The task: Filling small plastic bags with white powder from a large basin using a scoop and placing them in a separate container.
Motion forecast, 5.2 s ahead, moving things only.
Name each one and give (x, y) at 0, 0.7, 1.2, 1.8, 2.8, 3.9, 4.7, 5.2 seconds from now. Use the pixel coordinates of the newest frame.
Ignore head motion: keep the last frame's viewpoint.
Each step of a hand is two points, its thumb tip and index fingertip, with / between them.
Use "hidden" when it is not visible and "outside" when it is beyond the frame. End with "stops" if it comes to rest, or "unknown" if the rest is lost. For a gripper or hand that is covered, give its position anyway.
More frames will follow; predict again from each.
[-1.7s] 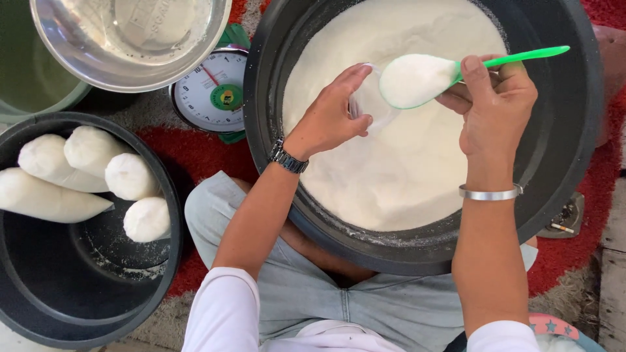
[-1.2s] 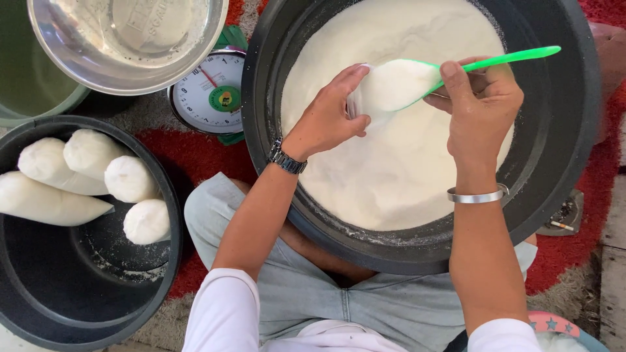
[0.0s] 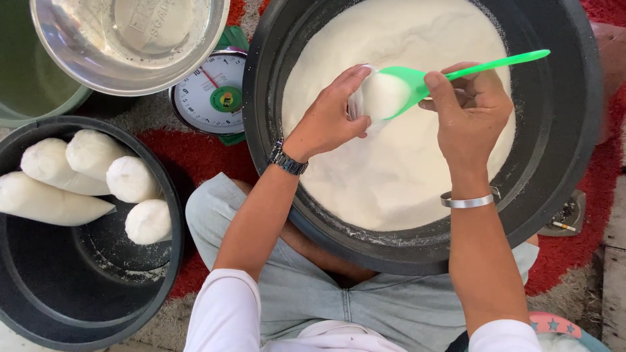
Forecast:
green plastic scoop: (421, 83) (419, 84) (428, 81) (470, 79) (464, 65) (440, 76) (434, 80) (427, 82)
right hand: (432, 77)/(443, 75) (427, 81)/(443, 74) (434, 85)/(455, 75) (480, 71)/(489, 70) (480, 55)/(481, 57) (453, 66)/(461, 65) (446, 71)/(457, 69) (434, 79)/(453, 72)

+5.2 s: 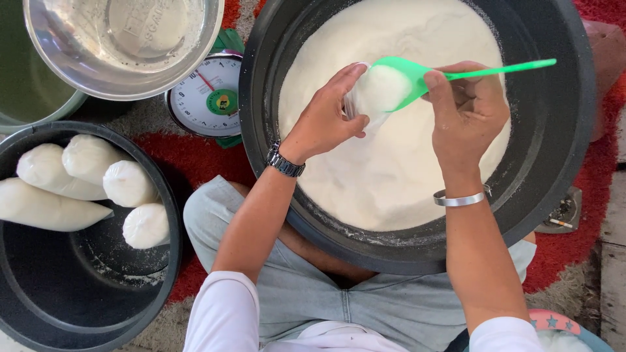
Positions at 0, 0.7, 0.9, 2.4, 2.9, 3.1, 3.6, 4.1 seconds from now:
green plastic scoop: (421, 79) (458, 64) (467, 83) (492, 37) (481, 42) (469, 47) stops
small clear plastic bag: (365, 103) (376, 94) (377, 95) (388, 73) (387, 77) stops
left hand: (363, 120)/(366, 67) (366, 117)/(374, 57) (368, 119)/(375, 60) (377, 93)/(384, 39) (386, 99)/(391, 41) stops
right hand: (428, 76)/(447, 69) (468, 57)/(477, 59) (476, 77)/(484, 78) (517, 23)/(515, 30) (504, 27)/(510, 30) (486, 33)/(498, 35) (488, 33)/(499, 35) (482, 36)/(496, 40)

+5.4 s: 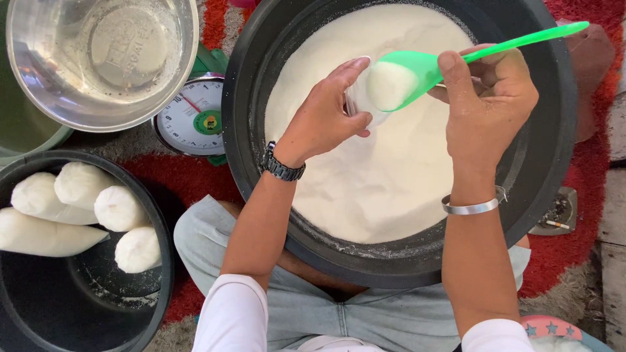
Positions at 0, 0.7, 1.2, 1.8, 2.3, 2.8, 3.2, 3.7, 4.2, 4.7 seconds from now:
green plastic scoop: (432, 70) (422, 71) (461, 52) (466, 77) (413, 88) (468, 55) (450, 62) (443, 64) (433, 67) (431, 68)
small clear plastic bag: (364, 100) (364, 101) (371, 97) (378, 97) (381, 97) (370, 95) (362, 95) stops
right hand: (445, 58)/(464, 57) (432, 65)/(454, 58) (479, 45)/(494, 41) (476, 69)/(482, 73) (417, 81)/(419, 85) (489, 43)/(493, 46) (465, 48)/(478, 50) (460, 49)/(476, 53) (445, 56)/(464, 58) (443, 56)/(463, 57)

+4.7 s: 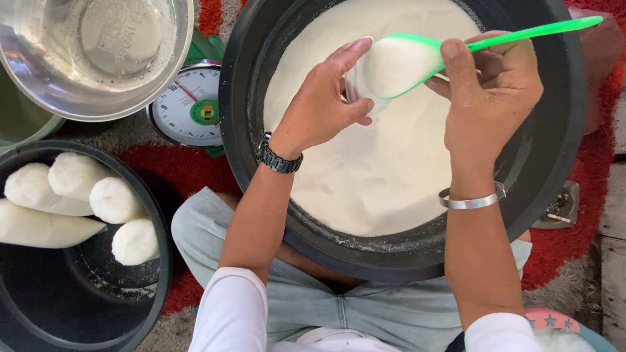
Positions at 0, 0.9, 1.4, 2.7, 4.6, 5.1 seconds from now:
small clear plastic bag: (364, 85) (365, 84) (364, 84) (368, 82) (376, 72) (377, 71)
left hand: (367, 107)/(371, 41) (365, 107)/(371, 43) (365, 106)/(371, 42) (363, 107)/(366, 46) (376, 85)/(383, 22) (378, 84)/(386, 26)
right hand: (450, 43)/(471, 44) (447, 47)/(471, 45) (445, 49)/(471, 43) (445, 57)/(477, 48) unknown

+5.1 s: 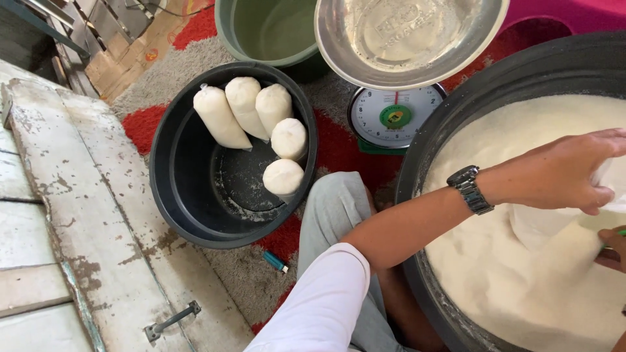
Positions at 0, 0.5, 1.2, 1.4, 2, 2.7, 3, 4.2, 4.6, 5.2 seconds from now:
green plastic scoop: hidden (616, 250) outside outside outside outside outside outside outside outside
small clear plastic bag: (610, 184) outside (609, 182) (606, 183) (593, 183) stops
left hand: (602, 195)/outside (590, 197)/outside (586, 193)/outside (585, 194)/outside (587, 198)/outside stops

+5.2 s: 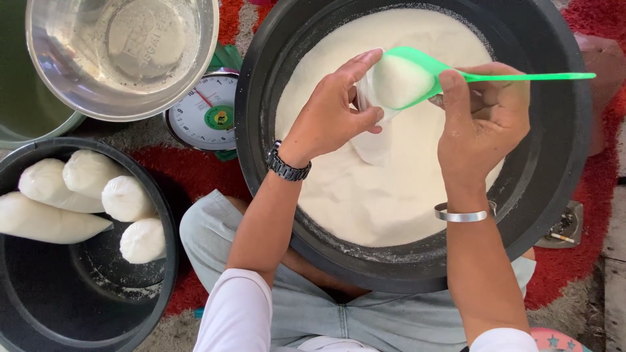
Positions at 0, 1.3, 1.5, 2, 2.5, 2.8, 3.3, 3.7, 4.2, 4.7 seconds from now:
green plastic scoop: (434, 77) (499, 63) (485, 82) (449, 109) (420, 140) (443, 117) (509, 41) (489, 58) (468, 66) (461, 67)
small clear plastic bag: (373, 100) (381, 99) (384, 98) (384, 100) (384, 100) (385, 98) (383, 100) (381, 100) (374, 101) (373, 99)
right hand: (447, 73)/(476, 70) (512, 60)/(531, 62) (498, 71)/(512, 73) (453, 100)/(459, 99) (421, 132)/(426, 132) (450, 107)/(451, 105) (530, 28)/(532, 30) (513, 42)/(516, 50) (485, 50)/(501, 57) (476, 52)/(495, 58)

